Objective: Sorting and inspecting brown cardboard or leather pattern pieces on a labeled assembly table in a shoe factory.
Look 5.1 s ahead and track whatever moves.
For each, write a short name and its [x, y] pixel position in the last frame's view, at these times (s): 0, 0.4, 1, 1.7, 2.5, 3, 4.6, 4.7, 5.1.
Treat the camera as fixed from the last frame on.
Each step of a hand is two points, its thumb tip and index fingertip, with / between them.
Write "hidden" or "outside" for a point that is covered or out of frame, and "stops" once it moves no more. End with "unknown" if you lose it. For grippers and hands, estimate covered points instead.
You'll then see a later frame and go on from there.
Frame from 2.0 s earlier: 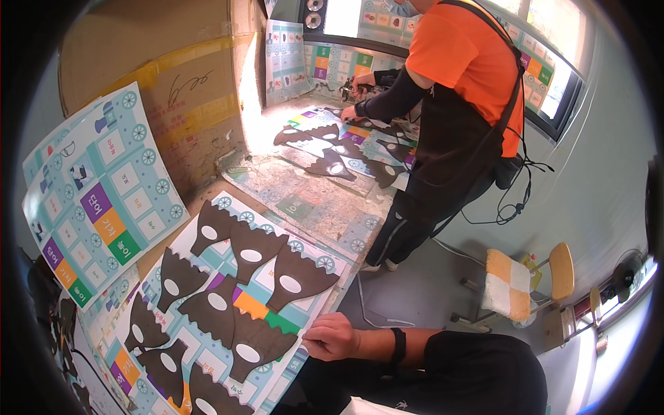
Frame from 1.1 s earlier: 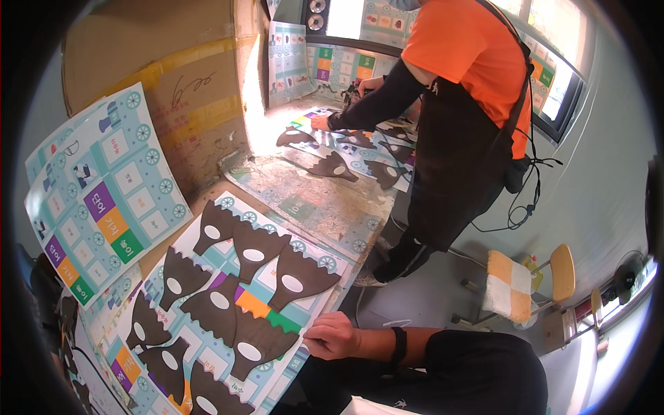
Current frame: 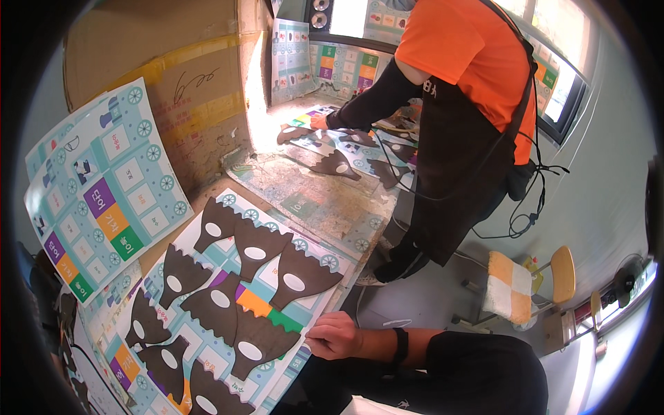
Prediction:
right hand: [307, 338]/[312, 335] [307, 337]/[312, 335] [307, 341]/[311, 338] [307, 350]/[311, 349] [306, 351]/[310, 348] [304, 344]/[307, 341] [306, 342]/[310, 340] unknown

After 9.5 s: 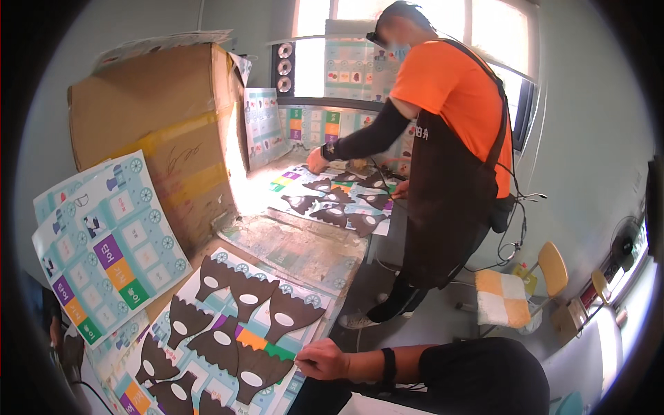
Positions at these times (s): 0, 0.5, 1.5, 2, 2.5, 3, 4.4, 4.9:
printed sheet with brown pattern pieces: [337, 197] [337, 197] [337, 197] [315, 146] [264, 317] hidden hidden hidden
right hand: [299, 362]/[301, 359] [297, 361]/[299, 359] [337, 298]/[330, 294] [463, 153]/[436, 157] [461, 224]/[429, 220] [433, 361]/[392, 366] outside outside

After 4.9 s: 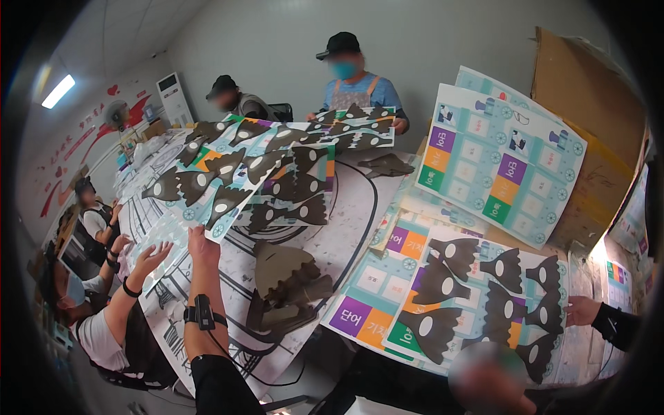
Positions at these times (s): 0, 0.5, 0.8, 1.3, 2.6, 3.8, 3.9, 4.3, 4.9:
printed sheet with brown pattern pieces: [223, 171] [207, 190] [198, 200] [163, 199] [162, 204] stops
printed sheet with brown pattern pieces: [353, 127] [353, 127] [353, 127] [353, 127] [376, 190] [538, 308] [534, 310] [533, 308] [514, 320]
left hand: [203, 223]/[200, 214] [194, 238]/[187, 228] [186, 244]/[181, 236] [150, 247]/[155, 242] [282, 191]/[290, 198] [442, 325]/[443, 308] [438, 332]/[439, 312] [456, 340]/[455, 317] [391, 330]/[401, 321]
right hand: [468, 381]/[460, 374] [453, 393]/[445, 385] [445, 395]/[440, 388] [428, 387]/[425, 381] [451, 364]/[447, 358] [559, 365]/[558, 351] [560, 367]/[560, 353] [568, 369]/[568, 358] [492, 402]/[493, 397]

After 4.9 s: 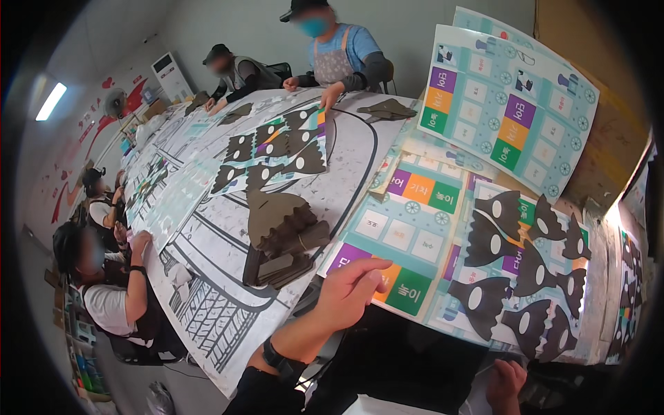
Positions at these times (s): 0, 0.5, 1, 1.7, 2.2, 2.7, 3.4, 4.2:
printed sheet with brown pattern pieces: [524, 270] [516, 250] [518, 250] [534, 264] [548, 253] [553, 252] [546, 254] [541, 243]
printed sheet with brown pattern pieces: [273, 148] [273, 148] [273, 148] [332, 166] [335, 163] [335, 162] [366, 185] [378, 190]
left hand: [376, 278]/[387, 267] [391, 379]/[405, 354] [391, 230]/[391, 220] [346, 208]/[350, 209] [361, 206]/[360, 201] [361, 199]/[358, 195] [376, 237]/[375, 227] [405, 264]/[397, 263]
right hand: [500, 371]/[501, 365] [498, 329]/[499, 324] [500, 328]/[501, 325] [501, 342]/[501, 337] [502, 331]/[503, 328] [503, 332]/[506, 327] [501, 336]/[503, 332] [489, 323]/[492, 320]

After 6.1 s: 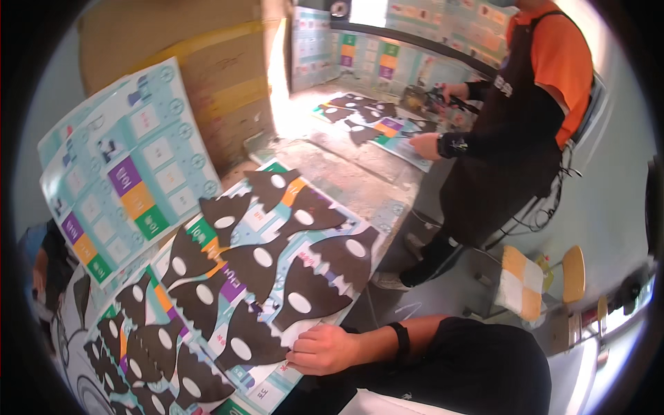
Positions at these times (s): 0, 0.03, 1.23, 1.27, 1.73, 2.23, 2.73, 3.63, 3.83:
printed sheet with brown pattern pieces: [265, 265] [262, 268] [232, 377] [231, 378] [239, 375] [232, 350] [229, 353] [234, 348] [238, 348]
left hand: [205, 412]/[197, 408] [205, 414]/[198, 410] outside stops
right hand: [296, 366]/[299, 359] [295, 367]/[297, 361] outside outside outside/[306, 414] [301, 400]/[294, 402] [300, 399]/[293, 401] [303, 403]/[296, 405] [308, 406]/[299, 407]

